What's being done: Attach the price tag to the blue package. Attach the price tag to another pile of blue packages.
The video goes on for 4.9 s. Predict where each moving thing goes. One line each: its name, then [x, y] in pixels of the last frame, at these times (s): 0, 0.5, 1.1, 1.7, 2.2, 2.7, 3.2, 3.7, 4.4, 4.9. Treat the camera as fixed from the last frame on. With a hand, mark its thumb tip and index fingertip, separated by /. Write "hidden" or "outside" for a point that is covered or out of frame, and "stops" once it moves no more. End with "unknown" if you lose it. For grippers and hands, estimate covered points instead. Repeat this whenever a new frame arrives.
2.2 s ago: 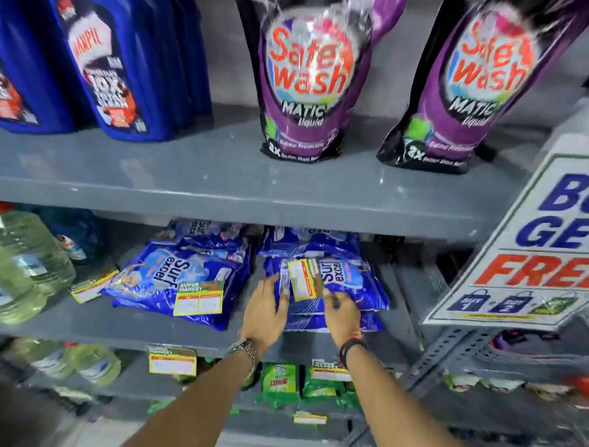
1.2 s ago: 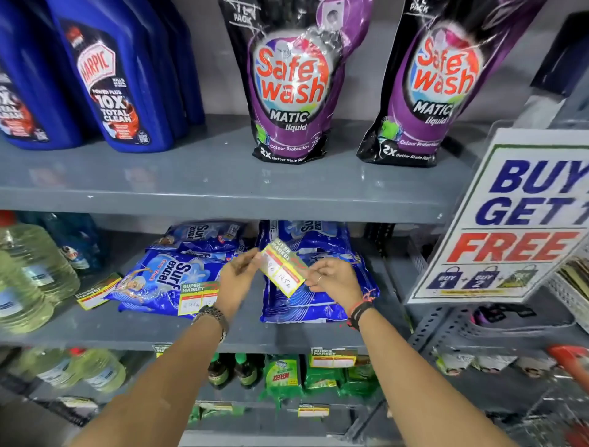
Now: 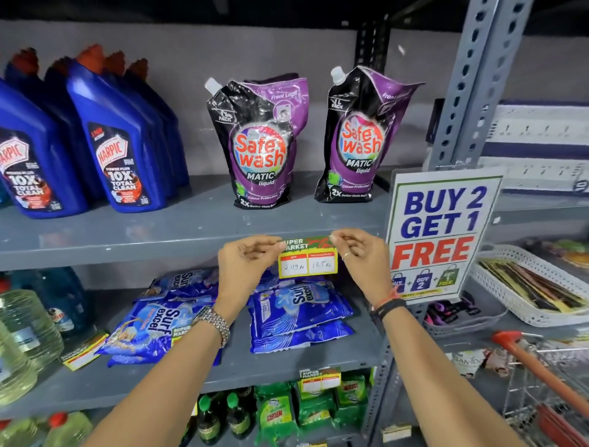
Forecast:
yellow and green price tag: [179, 335] [179, 335] [179, 335] [179, 335] [179, 335] [177, 342] [131, 327] [109, 326] [37, 277] [41, 275]
left hand: [284, 246]/[280, 243] [289, 235]/[283, 237] [295, 238]/[293, 222] [244, 263]/[242, 239] [120, 348]/[125, 337] [123, 344]/[132, 339] [113, 317]/[119, 317] [86, 315]/[95, 314] [10, 260]/[10, 258] [17, 254]/[22, 236]
right hand: [333, 238]/[333, 234] [333, 233]/[335, 230] [318, 233]/[321, 217] [353, 265]/[338, 229] [216, 332]/[222, 320] [200, 326]/[200, 325] [156, 316]/[159, 312] [138, 310]/[139, 305] [65, 257]/[70, 252] [20, 255]/[75, 229]

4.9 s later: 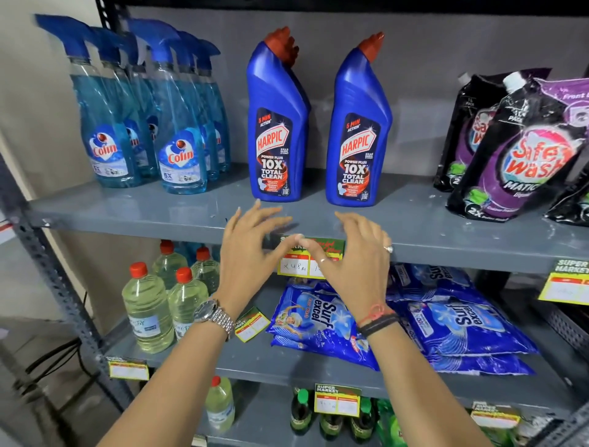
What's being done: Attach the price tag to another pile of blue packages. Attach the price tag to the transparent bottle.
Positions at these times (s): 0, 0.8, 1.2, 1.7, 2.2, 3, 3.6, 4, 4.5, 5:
yellow and green price tag: [250, 323] [250, 323] [250, 323] [248, 323] [249, 315] [243, 322] [163, 312] [114, 245] [106, 239] [113, 240]
left hand: [297, 235]/[290, 218] [244, 234]/[239, 215] [229, 321]/[233, 316] [226, 333]/[230, 332] [233, 324]/[231, 322] [213, 308]/[222, 312] [132, 295]/[134, 290] [89, 226]/[90, 225] [88, 216]/[81, 213] [100, 216]/[109, 208]
right hand: [306, 238]/[338, 218] [365, 261]/[364, 240] [287, 316]/[291, 291] [256, 304]/[257, 304] [256, 298]/[258, 298] [265, 305]/[270, 301] [184, 295]/[191, 289] [128, 230]/[137, 227] [129, 228]/[133, 227] [109, 216]/[138, 212]

